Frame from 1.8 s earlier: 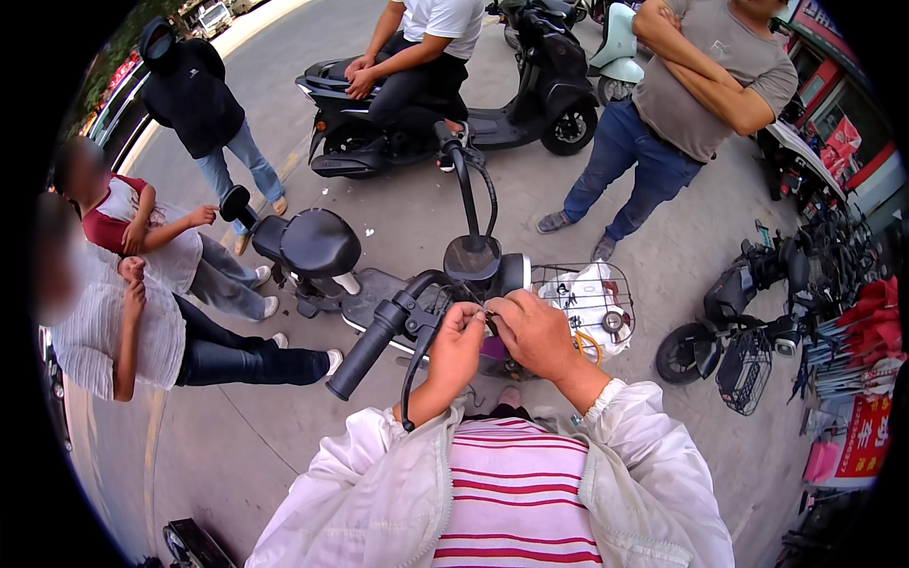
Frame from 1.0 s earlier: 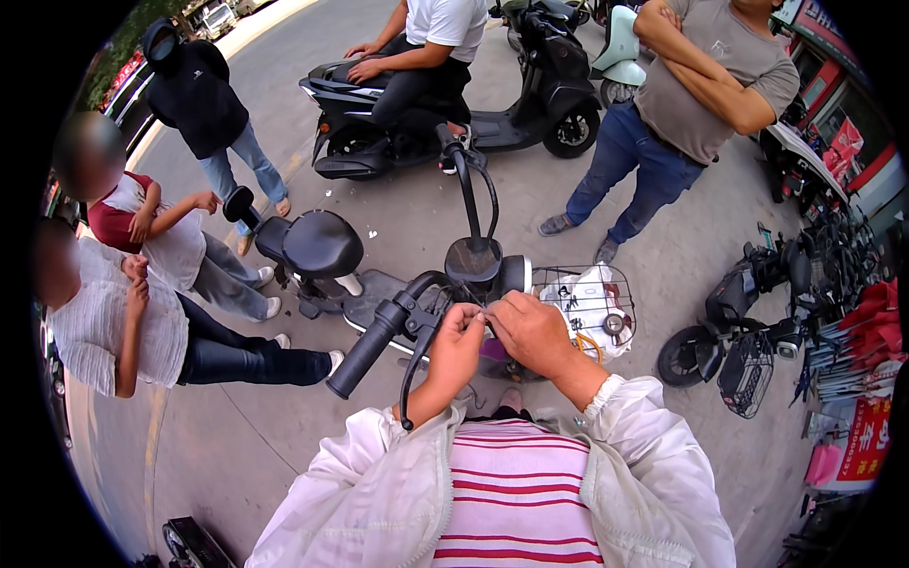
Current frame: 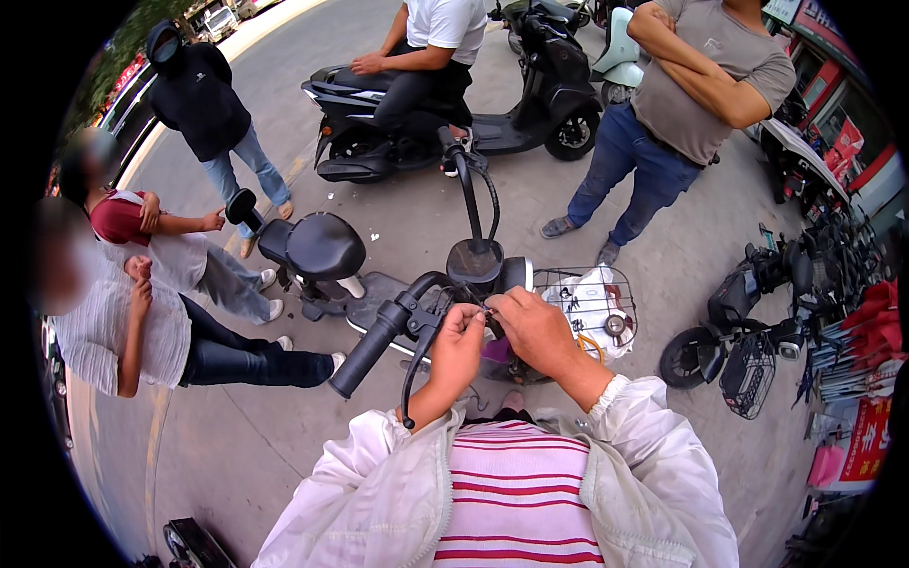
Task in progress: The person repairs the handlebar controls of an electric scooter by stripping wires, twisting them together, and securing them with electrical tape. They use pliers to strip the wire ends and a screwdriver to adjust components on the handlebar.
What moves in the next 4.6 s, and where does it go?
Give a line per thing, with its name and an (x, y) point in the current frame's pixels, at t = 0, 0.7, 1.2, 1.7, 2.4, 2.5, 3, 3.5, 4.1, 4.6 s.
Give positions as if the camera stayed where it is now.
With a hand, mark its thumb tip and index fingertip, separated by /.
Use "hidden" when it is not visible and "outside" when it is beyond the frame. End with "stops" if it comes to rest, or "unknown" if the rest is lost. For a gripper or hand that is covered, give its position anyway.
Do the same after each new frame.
left hand: (482, 313)/(484, 314) (480, 312)/(481, 314) (475, 313)/(476, 317) (463, 317)/(469, 322) (465, 320)/(465, 322) (466, 320)/(466, 322) (471, 324)/(468, 324) (467, 318)/(469, 318) (471, 312)/(470, 315) (470, 310)/(469, 312)
right hand: (502, 318)/(498, 310) (494, 315)/(494, 307) (491, 311)/(490, 306) (490, 306)/(489, 299) (484, 327)/(481, 313) (482, 324)/(480, 313) (489, 315)/(489, 309) (479, 323)/(470, 323) (483, 321)/(473, 322) (489, 327)/(492, 312)

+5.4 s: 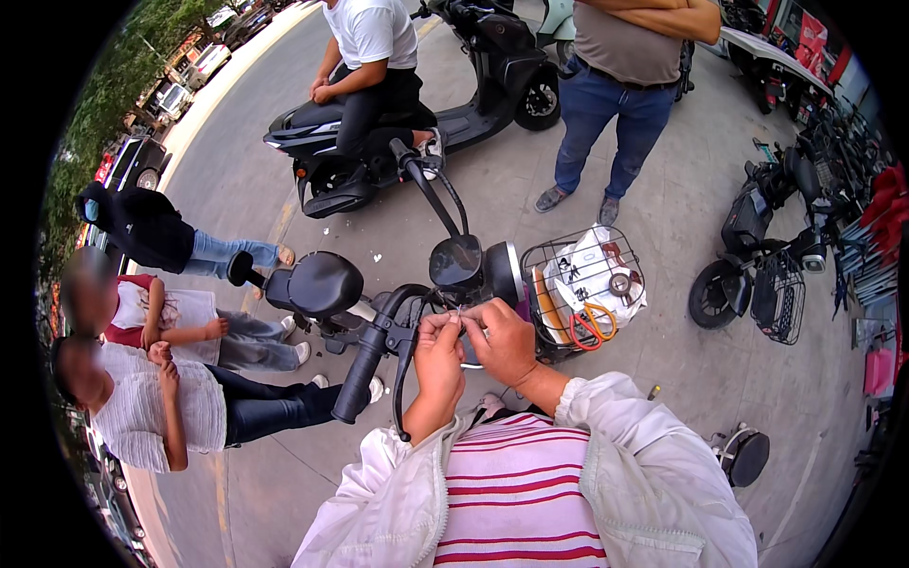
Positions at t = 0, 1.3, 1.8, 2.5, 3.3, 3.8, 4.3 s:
right hand: (467, 320)/(471, 315) (467, 326)/(468, 320) (465, 320)/(463, 325) (466, 324)/(467, 325) (460, 325)/(461, 334) (469, 313)/(463, 301) (463, 315)/(464, 308)

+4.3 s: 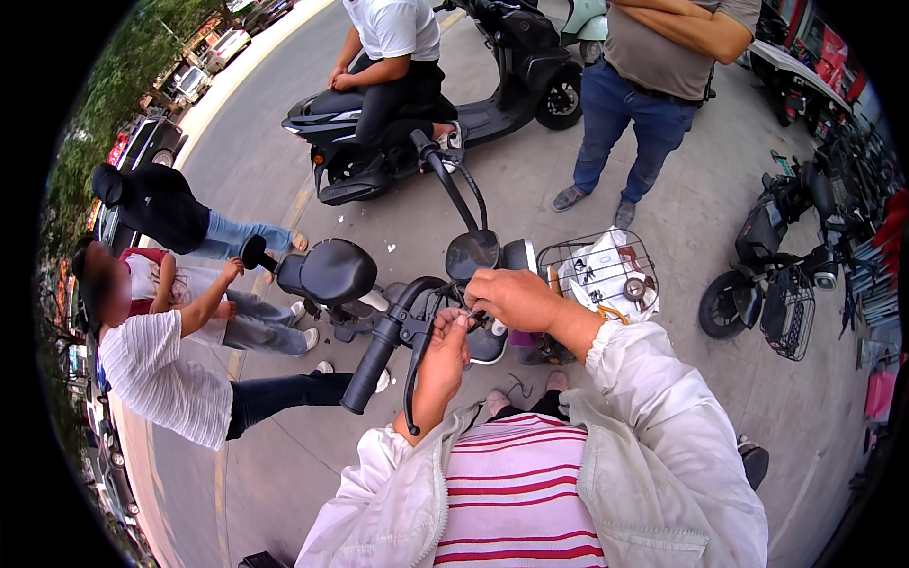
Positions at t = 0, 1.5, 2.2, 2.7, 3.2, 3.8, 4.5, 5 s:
thin handlebar control wires: (469, 311) (483, 301) (512, 302) (504, 303) (512, 300) (505, 302) (499, 299) (488, 304)
left hand: (462, 315)/(465, 315) (490, 313)/(486, 314) (494, 317)/(492, 315) (493, 315)/(495, 312) (491, 313)/(494, 309) (487, 314)/(491, 309) stops
right hand: (480, 310)/(480, 303) (493, 318)/(484, 311) (497, 300)/(505, 301) (500, 312)/(493, 306) (498, 305)/(491, 290) (490, 308)/(499, 303) (492, 312)/(491, 301) (481, 313)/(492, 305)

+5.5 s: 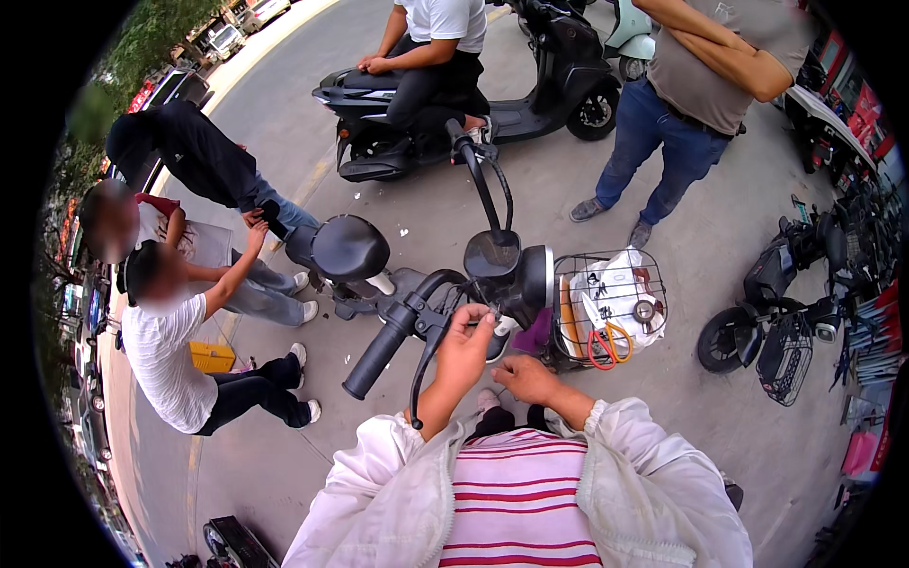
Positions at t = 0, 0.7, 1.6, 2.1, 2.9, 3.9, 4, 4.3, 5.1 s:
electric scooter with wire basket: (443, 287) (443, 287) (443, 287) (443, 287) (443, 287) (443, 287) (443, 287) (443, 287) (405, 285)
thin handlebar control wires: (494, 315) (486, 312) (496, 306) (500, 307) (460, 320) stops
left hand: (492, 317)/(492, 312) (481, 309)/(486, 314) (499, 315)/(496, 309) (498, 318)/(494, 310) (440, 433)/(436, 422) (319, 395)/(321, 393) (316, 384)/(319, 382) (316, 331)/(320, 330) (371, 233)/(379, 230)
right hand: (492, 374)/(504, 379) (497, 316)/(498, 310) (509, 310)/(509, 303) (509, 294)/(520, 287) (499, 341)/(500, 332) (507, 347)/(508, 351) (512, 356)/(511, 361) (487, 388)/(478, 386) (375, 363)/(414, 359)

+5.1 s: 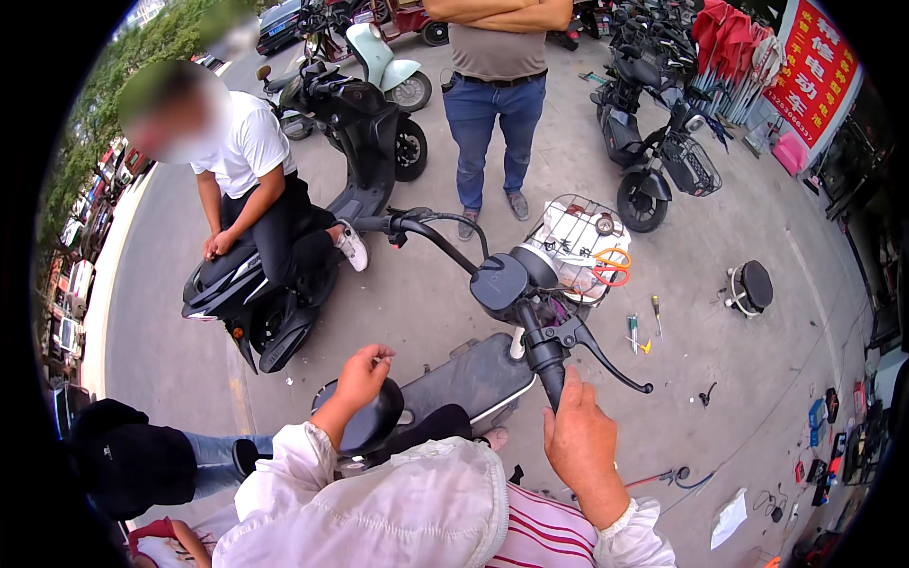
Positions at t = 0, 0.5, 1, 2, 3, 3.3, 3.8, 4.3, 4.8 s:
electric scooter with wire basket: (490, 348) (499, 324) (488, 319) stops
left hand: (387, 360)/(389, 354) (368, 304)/(368, 276) (359, 250)/(369, 200) (381, 238)/(407, 202) (380, 217)/(410, 186) (379, 218)/(407, 188) (386, 217)/(395, 194) (386, 216)/(412, 179) (386, 215)/(412, 182)
right hand: (549, 415)/(575, 370) (536, 415)/(565, 373) (540, 422)/(566, 387) (546, 434)/(564, 433) (513, 431)/(535, 431) stops

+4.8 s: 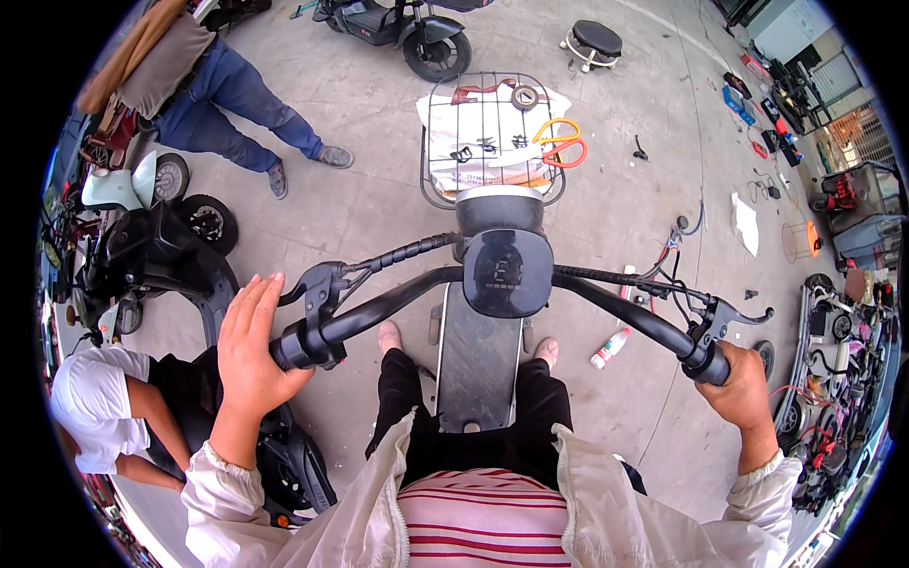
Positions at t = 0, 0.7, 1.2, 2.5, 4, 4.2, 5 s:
electric scooter with wire basket: (493, 294) (495, 297) (499, 292) (524, 285) (539, 288) stops
thin handlebar control wires: (662, 274) (662, 274) (662, 274) (662, 274) (675, 239) (671, 238) (655, 238)
left hand: (302, 352)/(280, 278) (298, 356)/(279, 277) (299, 354)/(286, 278) (632, 235)/(625, 225) (651, 233)/(648, 224) (648, 229)/(644, 222) (630, 221)/(626, 213)
right hand: (699, 378)/(713, 364) (719, 364)/(725, 353) (696, 383)/(706, 371) (669, 332)/(668, 320) (658, 234)/(648, 228) (652, 233)/(648, 223) (635, 225)/(631, 217)

